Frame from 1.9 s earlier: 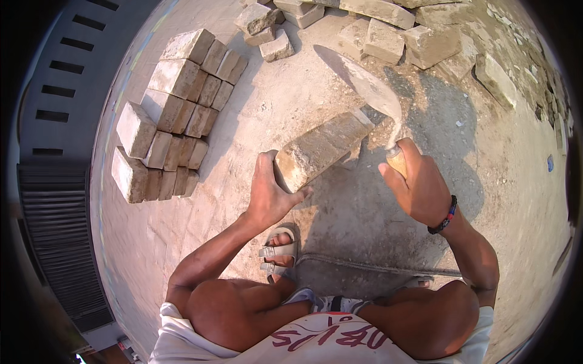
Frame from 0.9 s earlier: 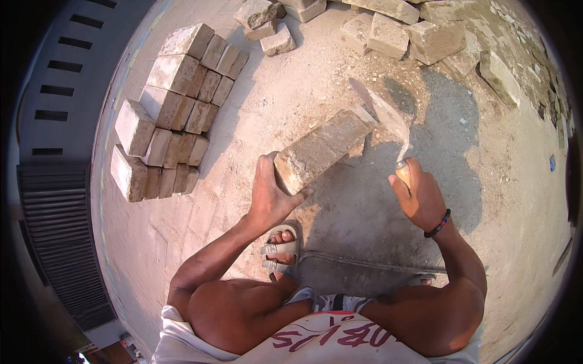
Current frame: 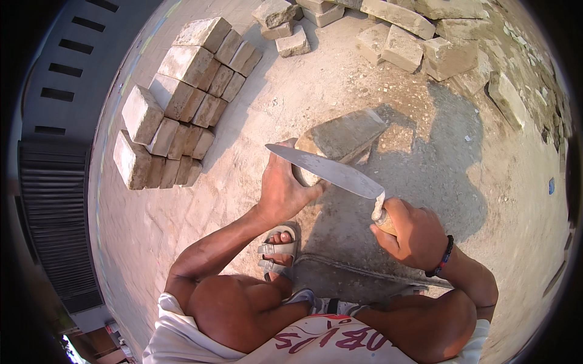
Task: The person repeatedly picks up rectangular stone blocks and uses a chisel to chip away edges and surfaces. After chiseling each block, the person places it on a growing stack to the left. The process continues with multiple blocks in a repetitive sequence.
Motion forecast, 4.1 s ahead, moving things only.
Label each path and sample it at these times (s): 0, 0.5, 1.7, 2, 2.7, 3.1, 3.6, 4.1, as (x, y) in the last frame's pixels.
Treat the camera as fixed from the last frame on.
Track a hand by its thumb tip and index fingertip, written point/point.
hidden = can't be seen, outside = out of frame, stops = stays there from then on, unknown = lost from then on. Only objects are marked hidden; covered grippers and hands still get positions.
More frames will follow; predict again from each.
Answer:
rectangular stone block: (339, 139) (332, 141) (314, 143) (313, 145) (315, 138) (318, 145) (351, 127) (366, 122)
metal trowel with wooden handle: (339, 176) (351, 132) (374, 138) (379, 127) (336, 115) (385, 110) (389, 75) (408, 61)
left hand: (323, 187)/(298, 147) (323, 182)/(296, 146) (291, 160)/(278, 160) (289, 164)/(278, 159) (281, 138)/(280, 134) (296, 144)/(283, 125) (326, 142)/(325, 103) (356, 152)/(356, 98)
right hand: (379, 222)/(389, 204) (388, 212)/(399, 189) (372, 185)/(382, 177) (385, 171)/(393, 164) (358, 175)/(365, 161) (376, 176)/(383, 158) (371, 157)/(381, 131) (400, 119)/(404, 114)

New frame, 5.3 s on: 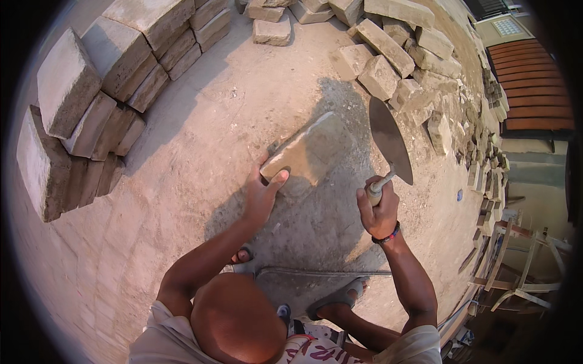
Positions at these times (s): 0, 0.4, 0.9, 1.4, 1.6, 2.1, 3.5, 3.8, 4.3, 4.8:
rectangular stone block: (308, 157) (305, 150) (305, 154) (304, 156) (307, 154) (304, 155) (310, 153) (311, 145) (303, 154) (309, 148)
metal trowel with wooden handle: (392, 147) (364, 108) (341, 119) (337, 130) (325, 143) (346, 145) (365, 133) (305, 166) (331, 143) (295, 177)
left hand: (284, 171)/(262, 155) (289, 168)/(278, 159) (289, 177)/(273, 159) (288, 174)/(271, 158) (274, 162)/(270, 159) (271, 163)/(272, 159) (261, 160)/(276, 161) (258, 158)/(270, 155) (280, 171)/(271, 155) (285, 190)/(272, 174)
right hand: (360, 182)/(371, 175) (351, 174)/(362, 168) (344, 175)/(355, 168) (347, 181)/(358, 178) (338, 188)/(350, 183) (338, 195)/(350, 188) (367, 177)/(376, 173) (334, 198)/(341, 187) (337, 193)/(346, 186) (326, 211)/(333, 201)

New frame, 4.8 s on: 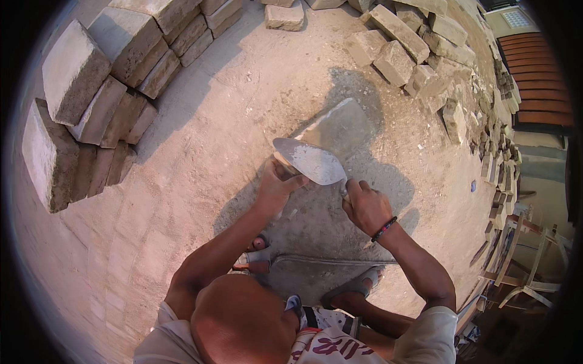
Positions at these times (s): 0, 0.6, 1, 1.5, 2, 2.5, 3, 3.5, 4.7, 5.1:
rectangular stone block: (330, 135) (325, 144) (325, 142) (323, 140) (325, 136) (318, 144) (324, 157) (323, 167) (325, 171) (329, 169)
metal trowel with wooden handle: (315, 164) (379, 109) (381, 129) (332, 186) (338, 191) (351, 175) (378, 165) (325, 173) (374, 181) (381, 161)
left hand: (305, 176)/(291, 160) (305, 178)/(290, 159) (296, 164)/(287, 151) (276, 142)/(281, 142) (292, 139)/(294, 140) (313, 170)/(301, 173) (293, 142)/(286, 137) (289, 171)/(282, 161) (299, 181)/(289, 168) (304, 180)/(291, 167)
right hand: (347, 199)/(353, 188) (390, 156)/(395, 150) (376, 175)/(386, 168) (354, 212)/(362, 203) (353, 213)/(360, 205) (352, 218)/(361, 212) (369, 210)/(379, 201) (344, 222)/(354, 213) (359, 216)/(369, 210) (369, 206)/(377, 201)

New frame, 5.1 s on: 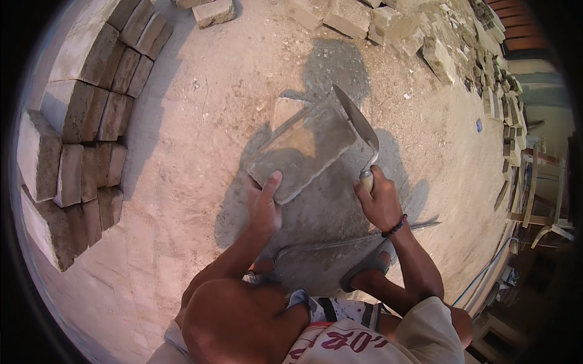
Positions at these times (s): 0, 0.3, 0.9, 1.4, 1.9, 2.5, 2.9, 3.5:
metal trowel with wooden handle: (360, 124) (363, 113) (373, 103) (359, 114) (354, 142) (364, 143) (378, 140) (358, 149)
left hand: (276, 170)/(264, 158) (275, 169)/(263, 157) (275, 175)/(262, 160) (278, 167)/(266, 154) (279, 173)/(266, 159) (268, 170)/(262, 157) (259, 163)/(264, 155) (250, 168)/(270, 157)
right hand: (359, 178)/(367, 169) (354, 177)/(363, 170) (357, 173)/(367, 166) (356, 174)/(364, 167) (350, 190)/(359, 186) (359, 181)/(366, 179) (365, 180)/(375, 177) (349, 197)/(360, 188)

